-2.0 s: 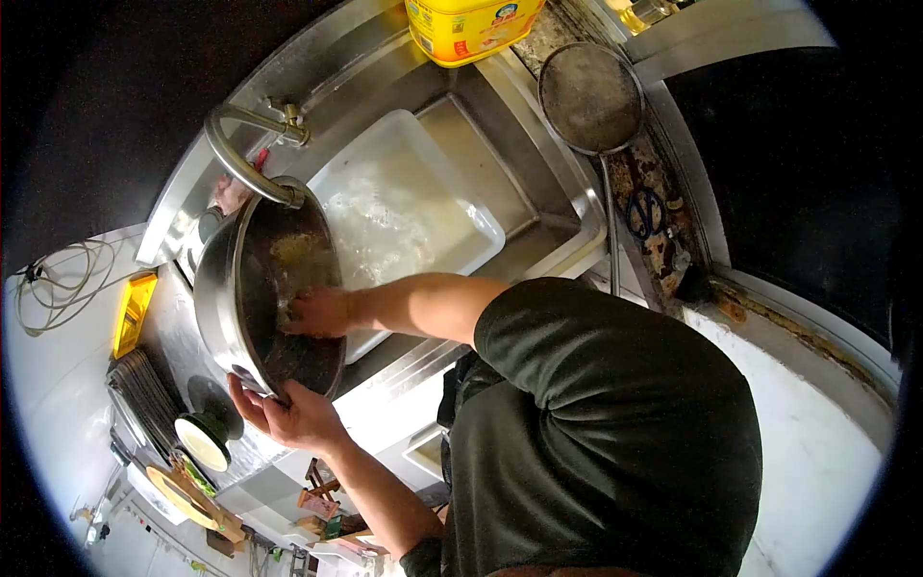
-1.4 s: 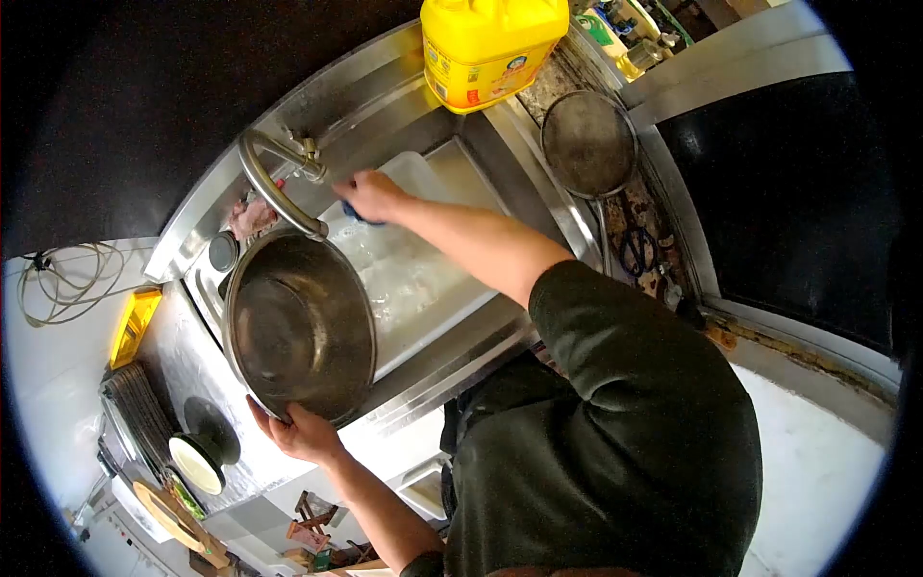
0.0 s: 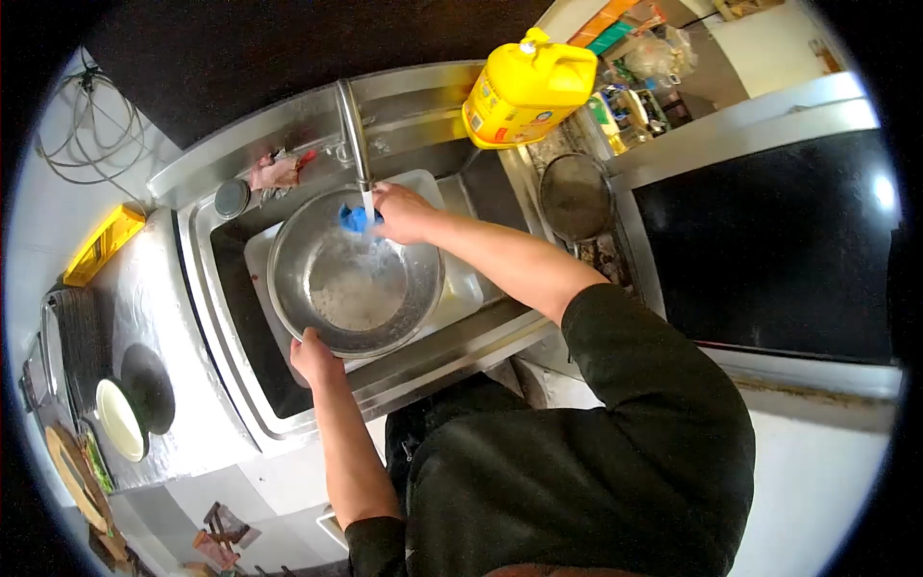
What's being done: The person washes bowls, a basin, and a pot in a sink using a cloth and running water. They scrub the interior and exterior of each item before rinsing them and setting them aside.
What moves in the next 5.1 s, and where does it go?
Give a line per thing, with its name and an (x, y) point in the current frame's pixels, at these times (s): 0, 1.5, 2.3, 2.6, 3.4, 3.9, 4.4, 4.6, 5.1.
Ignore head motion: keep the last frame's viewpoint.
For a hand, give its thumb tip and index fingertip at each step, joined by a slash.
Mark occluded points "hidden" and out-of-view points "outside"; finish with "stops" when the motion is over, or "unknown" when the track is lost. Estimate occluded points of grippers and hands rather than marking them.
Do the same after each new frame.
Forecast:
stainless steel basin: (355, 274) (370, 274) (376, 276) (374, 271) (374, 270) (390, 272) (380, 282) (379, 273) (410, 216)
blue cloth: (358, 219) (363, 238) (354, 240) (347, 231) (349, 227) (349, 227) (389, 239) (397, 229) (454, 246)
metal faucet lever: (363, 123) (363, 123) (363, 123) (363, 123) (356, 126) (338, 145) stops
left hand: (315, 331)/(314, 324) (322, 323)/(321, 316) (329, 325)/(326, 318) (327, 325)/(326, 316) (328, 322)/(327, 314) (337, 320)/(334, 317) (373, 276)/(348, 247) (401, 246)/(373, 227) (460, 255)/(453, 262)
right hand: (369, 226)/(374, 208) (376, 207)/(363, 193) (351, 219)/(356, 205) (359, 189)/(364, 185) (375, 115)/(377, 126) (414, 168)/(422, 162) (442, 303)/(439, 302) (439, 300)/(435, 286) (475, 242)/(482, 214)

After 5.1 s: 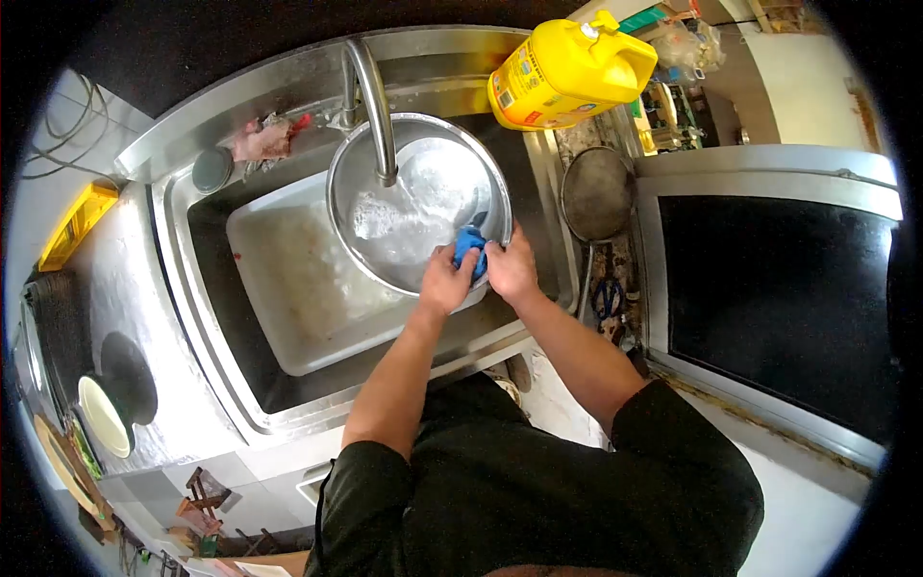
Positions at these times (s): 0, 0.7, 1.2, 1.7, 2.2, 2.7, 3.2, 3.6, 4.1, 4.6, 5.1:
stainless steel basin: (420, 205) (417, 240) (411, 280) (376, 290) (364, 290) (357, 269) (277, 333) (228, 350) stops
blue cloth: (470, 250) (417, 289) (359, 280) (285, 313) (319, 286) (325, 286) (227, 393) (166, 437) (165, 403) (162, 359) (231, 386)
left hand: (472, 253)/(462, 256) (411, 289)/(404, 271) (358, 270)/(351, 249) (271, 288)/(274, 278) (274, 286)/(282, 286) (272, 302)/(271, 291) (208, 400)/(199, 380) (172, 405)/(165, 389) (156, 403)/(168, 403) (162, 390)/(177, 408) (164, 386)/(177, 401)
right hand: (493, 244)/(503, 211) (489, 244)/(505, 225) (486, 272)/(490, 282) (454, 292)/(454, 294) (436, 281)/(439, 287) (431, 241)/(436, 235) (346, 286)/(359, 275) (228, 370)/(220, 319) (180, 346)/(183, 331) (197, 342)/(184, 324) (272, 376)/(262, 367)

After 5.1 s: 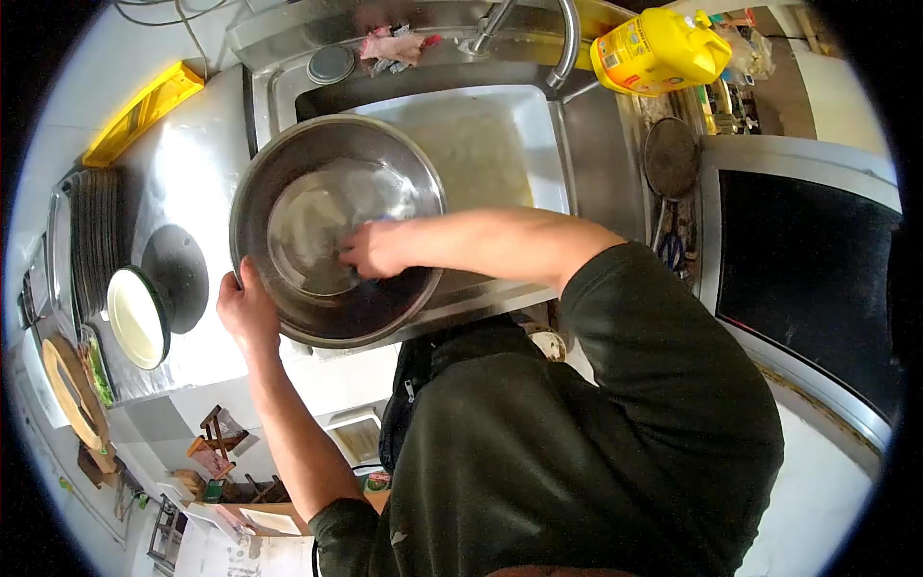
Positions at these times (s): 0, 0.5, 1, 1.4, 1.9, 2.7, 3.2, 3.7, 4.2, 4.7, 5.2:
stainless steel basin: (336, 232) (342, 231) (343, 231) (343, 222) (337, 217) (340, 216) (337, 213) (370, 203) (422, 142) (447, 139) (491, 158)
blue cloth: (349, 251) (269, 249) (350, 191) (370, 249) (280, 183) (339, 176) (243, 190) (402, 193) (364, 217) (463, 133) (467, 202)
left hand: (245, 258)/(253, 282) (248, 250)/(253, 279) (250, 250)/(255, 278) (242, 249)/(256, 278) (241, 261)/(256, 287) (243, 251)/(259, 273) (242, 253)/(254, 272) (295, 245)/(293, 262) (367, 185)/(357, 209) (412, 201)/(416, 212) (448, 226)/(461, 233)
right hand: (366, 271)/(352, 263) (294, 272)/(275, 255) (383, 208)/(378, 203) (390, 293)/(383, 282) (276, 207)/(279, 188) (332, 192)/(339, 175) (248, 217)/(247, 200) (400, 212)/(403, 200) (372, 231)/(369, 217) (462, 133)/(460, 117) (421, 187)/(402, 198)

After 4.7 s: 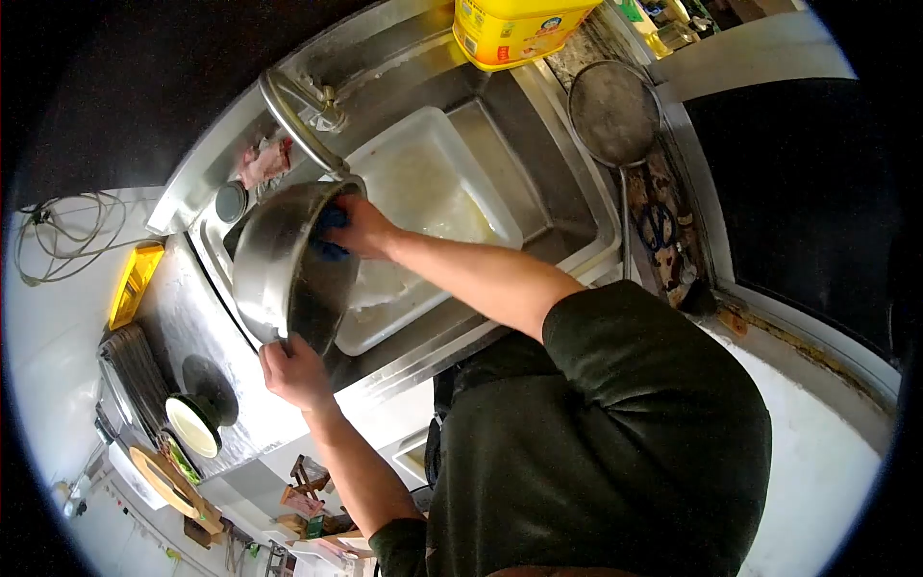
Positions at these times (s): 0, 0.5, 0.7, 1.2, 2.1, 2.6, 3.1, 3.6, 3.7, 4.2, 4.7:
stainless steel basin: (293, 271) (336, 266) (336, 283) (340, 282) (356, 257) (320, 255) (302, 286) (310, 306) (309, 303) (321, 281) (329, 284)
blue cloth: (329, 234) (364, 290) (378, 310) (436, 248) (470, 214) (350, 248) (249, 300) (299, 214) (270, 217) (271, 270) (335, 183)
left hand: (284, 341)/(287, 351) (317, 350)/(320, 358) (312, 354)/(314, 361) (337, 368)/(339, 374) (319, 335)/(331, 311) (285, 332)/(306, 308) (260, 338)/(277, 324) (261, 361)/(282, 363) (262, 353)/(281, 356) (261, 340)/(280, 324) (267, 346)/(280, 329)
right hand: (325, 236)/(321, 219) (317, 297)/(305, 313) (365, 257)/(352, 275) (418, 227)/(413, 236) (456, 217)/(468, 204) (377, 307)/(352, 277) (275, 347)/(271, 333) (263, 208)/(282, 229) (251, 203)/(263, 232) (286, 326)/(266, 293) (342, 187)/(339, 178)

